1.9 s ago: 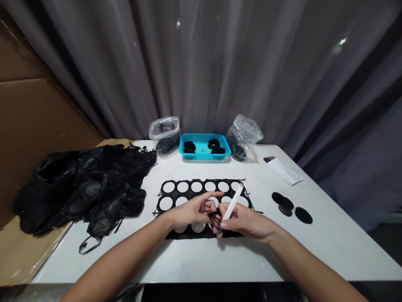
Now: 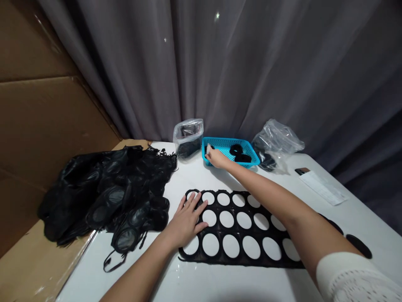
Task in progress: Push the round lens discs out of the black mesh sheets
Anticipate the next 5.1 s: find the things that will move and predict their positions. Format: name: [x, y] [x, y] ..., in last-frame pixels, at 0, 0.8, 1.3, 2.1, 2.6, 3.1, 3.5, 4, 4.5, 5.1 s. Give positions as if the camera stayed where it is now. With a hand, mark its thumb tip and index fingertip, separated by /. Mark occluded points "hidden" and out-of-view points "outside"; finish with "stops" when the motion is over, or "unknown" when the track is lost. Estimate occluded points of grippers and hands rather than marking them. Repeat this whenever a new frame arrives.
white pen-like tool: hidden [217, 181] [208, 195] [227, 171] [224, 197] [223, 204] [243, 173] [241, 197] [238, 208] [261, 187]
bunch of thin black rings: hidden hidden hidden [217, 176] [209, 200] [210, 200] [230, 175] [224, 197] [225, 201] [243, 197]
right hand: [206, 156]/[206, 152] [206, 187]/[208, 188] [197, 202]/[198, 205] [216, 174]/[216, 177] [212, 203]/[212, 205] [212, 207]/[212, 209] [232, 173]/[233, 177] [229, 202]/[228, 204] [228, 207]/[226, 207] [246, 191]/[253, 196]

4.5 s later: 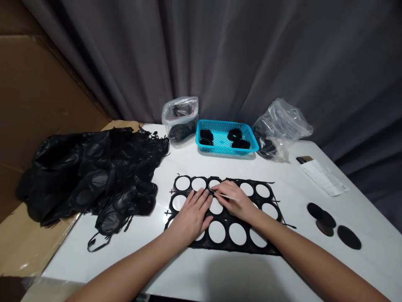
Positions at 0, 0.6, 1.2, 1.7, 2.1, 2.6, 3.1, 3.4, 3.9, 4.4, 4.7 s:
white pen-like tool: [226, 196] [252, 176] [264, 195] [258, 194] [264, 181] [250, 187] [264, 163] [269, 181] [268, 189] [293, 167] [286, 187]
bunch of thin black rings: [214, 189] [232, 186] [237, 195] [234, 195] [233, 186] [234, 185] [254, 164] [250, 185] [250, 184] [277, 166] [263, 184]
left hand: [213, 216]/[213, 197] [226, 201]/[222, 177] [233, 188]/[231, 171] [237, 192]/[232, 174] [225, 196]/[228, 187] [227, 211]/[230, 196] [226, 211]/[230, 197] [238, 209]/[242, 193] [242, 212]/[246, 195] [241, 211]/[244, 194] [258, 211]/[260, 194]
right hand: [216, 195]/[214, 195] [235, 180]/[243, 185] [256, 203]/[256, 204] [242, 205]/[248, 206] [249, 184]/[252, 188] [234, 190]/[236, 194] [256, 166]/[257, 170] [252, 183]/[257, 189] [251, 191]/[254, 195] [277, 167]/[281, 173] [267, 189]/[271, 194]

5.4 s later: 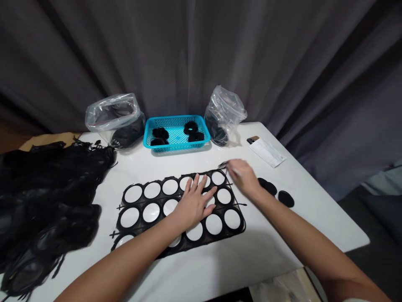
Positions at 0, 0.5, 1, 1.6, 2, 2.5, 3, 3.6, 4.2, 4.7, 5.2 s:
white pen-like tool: [235, 171] [249, 191] [244, 199] [258, 173] [255, 189] [253, 228] [260, 225] [247, 244] [239, 227] [238, 232] [250, 186]
bunch of thin black rings: [224, 165] [230, 193] [224, 198] [242, 170] [224, 200] [229, 224] [239, 218] [232, 219] [220, 227] [216, 229] [239, 186]
left hand: [214, 206]/[216, 188] [220, 228]/[225, 208] [218, 227]/[226, 208] [219, 227]/[223, 209] [230, 210]/[224, 180] [223, 215]/[222, 199] [223, 252]/[231, 231] [223, 252]/[231, 232] [207, 264]/[213, 239] [206, 264]/[215, 240] [210, 266]/[214, 236]
right hand: [231, 168]/[232, 172] [231, 194]/[238, 200] [228, 203]/[232, 207] [244, 172]/[249, 177] [231, 199]/[242, 201] [242, 237]/[245, 229] [237, 227]/[243, 232] [242, 224]/[240, 227] [219, 232]/[228, 238] [218, 237]/[222, 243] [232, 187]/[238, 193]

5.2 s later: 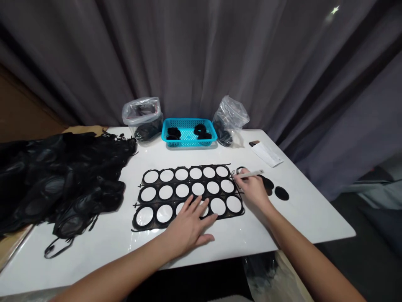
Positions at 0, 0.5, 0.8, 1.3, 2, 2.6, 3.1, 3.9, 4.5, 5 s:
white pen-like tool: [249, 174] [228, 185] [228, 186] [227, 193] [214, 182] [208, 207] [203, 173] [196, 199] [188, 174] [179, 192]
bunch of thin black rings: [239, 174] [214, 185] [213, 185] [212, 186] [199, 187] [197, 190] [192, 178] [179, 193] [176, 179] [164, 197]
left hand: [213, 235]/[217, 212] [209, 216]/[212, 198] [209, 216]/[212, 198] [208, 216]/[212, 197] [193, 217]/[196, 198] [192, 219]/[196, 200] [181, 221]/[182, 200] [178, 223]/[182, 203] [166, 224]/[167, 205] [165, 228]/[167, 208]
right hand: [234, 175]/[239, 180] [213, 189]/[219, 194] [214, 189]/[219, 194] [214, 194]/[217, 198] [201, 191]/[207, 193] [200, 198]/[200, 200] [193, 181]/[198, 183] [182, 202]/[186, 206] [177, 183]/[184, 185] [166, 201]/[172, 203]

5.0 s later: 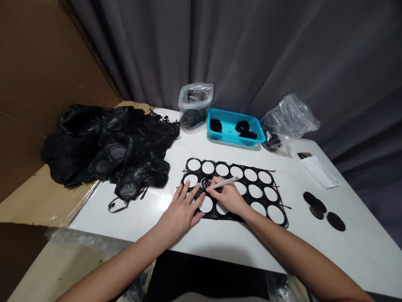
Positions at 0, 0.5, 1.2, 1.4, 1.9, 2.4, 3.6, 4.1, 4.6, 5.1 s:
white pen-like tool: [223, 183] [224, 175] [204, 179] [204, 179] [227, 151] [204, 201] [226, 203] [225, 206] [242, 177] [246, 207]
bunch of thin black rings: [206, 183] [214, 167] [188, 182] [189, 181] [217, 151] [184, 203] [206, 202] [206, 204] [223, 171] [223, 204]
left hand: [201, 213]/[205, 194] [202, 212]/[205, 194] [189, 208]/[187, 191] [189, 208]/[187, 191] [188, 206]/[186, 191] [186, 233]/[186, 216] [204, 235]/[205, 217] [204, 236]/[205, 217] [202, 234]/[205, 217] [220, 233]/[223, 215]
right hand: [208, 187]/[214, 191] [222, 170]/[222, 174] [190, 186]/[196, 189] [190, 187]/[196, 190] [215, 154]/[218, 160] [189, 208]/[195, 213] [210, 207]/[215, 212] [209, 211]/[214, 216] [228, 177]/[232, 184] [228, 210]/[233, 215]

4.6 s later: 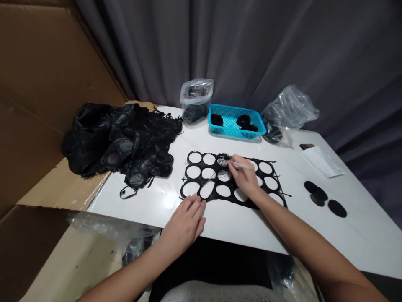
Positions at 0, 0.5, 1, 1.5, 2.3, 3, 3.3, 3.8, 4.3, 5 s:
white pen-like tool: [241, 165] [245, 193] [243, 196] [244, 196] [282, 168] [264, 197] [256, 217] [297, 155] [289, 137] [300, 157]
bunch of thin black rings: [223, 161] [222, 191] [223, 192] [223, 192] [252, 167] [240, 190] [241, 190] [270, 160] [270, 140] [270, 141]
left hand: [204, 218]/[206, 203] [220, 218]/[223, 202] [219, 217]/[223, 202] [218, 217]/[223, 202] [223, 211]/[228, 201] [231, 215]/[239, 203] [229, 215]/[240, 202] [223, 221]/[239, 204] [202, 190]/[208, 173] [241, 189]/[249, 176]
right hand: [228, 167]/[231, 173] [227, 196]/[233, 201] [227, 199]/[231, 203] [227, 197]/[231, 201] [260, 169]/[268, 175] [246, 198]/[250, 203] [246, 206]/[242, 207] [274, 156]/[282, 162] [274, 141]/[278, 145] [278, 154]/[279, 159]

